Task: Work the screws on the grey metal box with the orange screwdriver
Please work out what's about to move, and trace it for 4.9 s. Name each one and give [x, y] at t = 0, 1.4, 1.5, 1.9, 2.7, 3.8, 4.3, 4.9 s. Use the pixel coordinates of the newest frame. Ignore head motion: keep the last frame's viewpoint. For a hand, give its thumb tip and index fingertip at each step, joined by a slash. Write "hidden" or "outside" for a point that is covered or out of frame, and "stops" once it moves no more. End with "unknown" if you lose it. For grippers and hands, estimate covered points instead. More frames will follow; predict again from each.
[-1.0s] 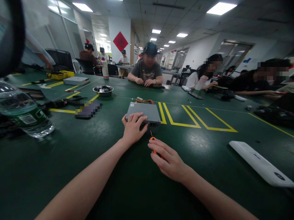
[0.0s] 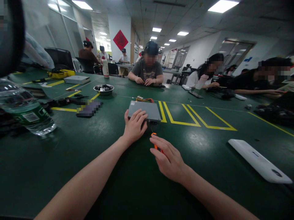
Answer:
right hand: [156, 154]/[151, 152] [159, 150]/[156, 149] [159, 151]/[155, 150] [161, 150]/[155, 148] [160, 149]/[155, 147] [160, 149]/[155, 147] [160, 148]/[157, 146] [161, 147]/[158, 144]

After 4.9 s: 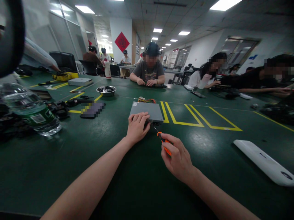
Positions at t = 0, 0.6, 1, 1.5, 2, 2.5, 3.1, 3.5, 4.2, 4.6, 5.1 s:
orange and black screwdriver: [162, 139] [162, 139] [163, 140] [163, 139] [166, 139] [177, 140] [175, 142] stops
right hand: [164, 148]/[161, 145] [162, 148]/[161, 147] [166, 149]/[161, 147] [166, 149]/[159, 145] [169, 150]/[164, 149] [178, 149]/[174, 147] [175, 149]/[171, 148] [173, 149]/[171, 142] [171, 150]/[170, 144] [171, 149]/[170, 145] [172, 147]/[173, 143]

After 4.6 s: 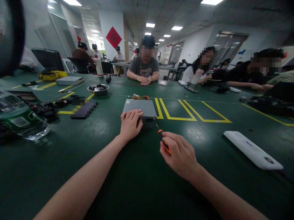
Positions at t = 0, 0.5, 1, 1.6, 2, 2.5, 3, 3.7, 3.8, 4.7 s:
right hand: [164, 144]/[162, 140] [164, 142]/[164, 138] [163, 142]/[165, 134] [166, 140]/[166, 133] [165, 141]/[166, 132] [165, 140]/[166, 132] [164, 139]/[167, 136] [164, 143]/[163, 143] [163, 144]/[163, 145] [164, 140]/[165, 139]

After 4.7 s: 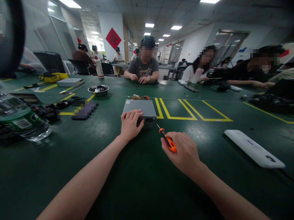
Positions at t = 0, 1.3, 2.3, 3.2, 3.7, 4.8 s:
orange and black screwdriver: [165, 136] [156, 135] [153, 134] [154, 134] [154, 134] [152, 133]
right hand: [164, 140]/[166, 139] [157, 143]/[156, 139] [155, 144]/[150, 140] [157, 142]/[153, 140] [155, 143]/[152, 139] [152, 137]/[151, 137]

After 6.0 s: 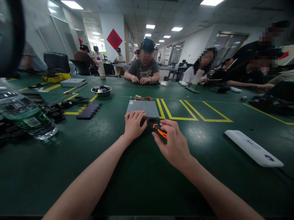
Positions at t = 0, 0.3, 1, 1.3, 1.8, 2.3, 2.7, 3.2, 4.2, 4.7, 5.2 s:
right hand: [158, 134]/[159, 129] [159, 137]/[155, 132] [157, 135]/[155, 133] [153, 139]/[153, 138] [155, 137]/[157, 135] [157, 141]/[152, 141] [157, 139]/[156, 132] [159, 139]/[157, 137] [155, 140]/[154, 140] [156, 139]/[157, 133] [158, 138]/[157, 138]

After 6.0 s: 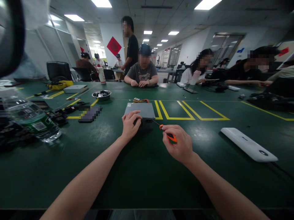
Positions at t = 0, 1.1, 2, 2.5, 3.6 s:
orange and black screwdriver: [166, 131] [165, 132] [161, 133] stops
left hand: [139, 119]/[141, 119] [133, 119]/[137, 123] [141, 121]/[144, 114] stops
right hand: [165, 135]/[164, 133] [165, 135]/[163, 134] [159, 138]/[158, 134] [159, 139]/[155, 135] [160, 137]/[160, 133]

